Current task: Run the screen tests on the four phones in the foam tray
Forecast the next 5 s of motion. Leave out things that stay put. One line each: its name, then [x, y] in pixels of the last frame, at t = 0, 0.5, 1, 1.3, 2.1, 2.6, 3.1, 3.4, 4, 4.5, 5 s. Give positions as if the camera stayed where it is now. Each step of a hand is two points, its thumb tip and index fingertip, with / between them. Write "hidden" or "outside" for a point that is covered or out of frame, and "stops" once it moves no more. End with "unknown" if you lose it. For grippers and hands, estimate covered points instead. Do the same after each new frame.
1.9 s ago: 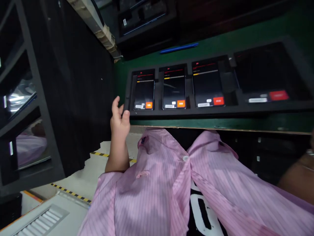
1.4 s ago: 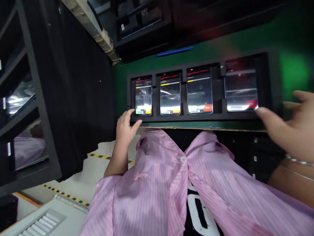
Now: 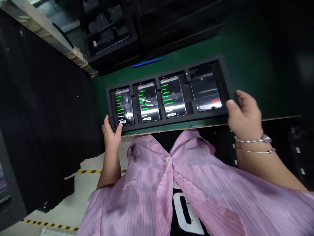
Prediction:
black foam tray with four phones: [160, 99] [165, 95] [158, 89] [159, 93] [161, 99] [161, 99] [161, 99] [161, 99] [162, 99] [164, 87] [165, 98]
left hand: [119, 123]/[105, 115] [86, 133]/[77, 121] [100, 135]/[90, 133] [109, 128]/[101, 124] [153, 127]/[147, 114] [127, 127]/[122, 119] [128, 125]/[121, 116] [124, 122]/[111, 112] [102, 121]/[105, 117] [107, 127]/[99, 115] [80, 159]/[74, 127]
right hand: [229, 103]/[238, 90] [268, 96]/[277, 81] [244, 104]/[252, 99] [246, 105]/[256, 100] [180, 121]/[175, 114] [183, 120]/[182, 106] [213, 106]/[209, 102] [218, 100]/[221, 91] [252, 89]/[254, 79] [276, 97]/[284, 74] [236, 99]/[234, 90]

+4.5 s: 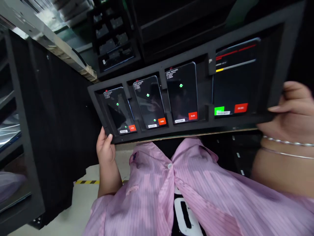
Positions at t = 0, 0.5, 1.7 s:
black foam tray with four phones: [165, 98] [166, 107] [163, 105]
left hand: [113, 133]/[106, 122] [92, 161]/[87, 133] [116, 132]/[115, 123]
right hand: [267, 107]/[272, 87] [233, 108]/[231, 100] unknown

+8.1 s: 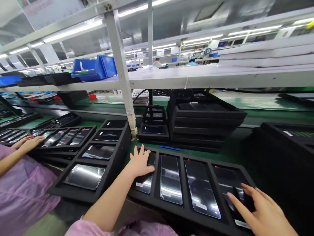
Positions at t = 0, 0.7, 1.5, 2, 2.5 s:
left hand: [152, 169]/[150, 152] [148, 161]/[147, 149] [181, 177]/[180, 167] unknown
right hand: [231, 195]/[236, 187] [195, 193]/[198, 177] [201, 189]/[202, 180] [197, 186]/[203, 169] [205, 192]/[209, 178]

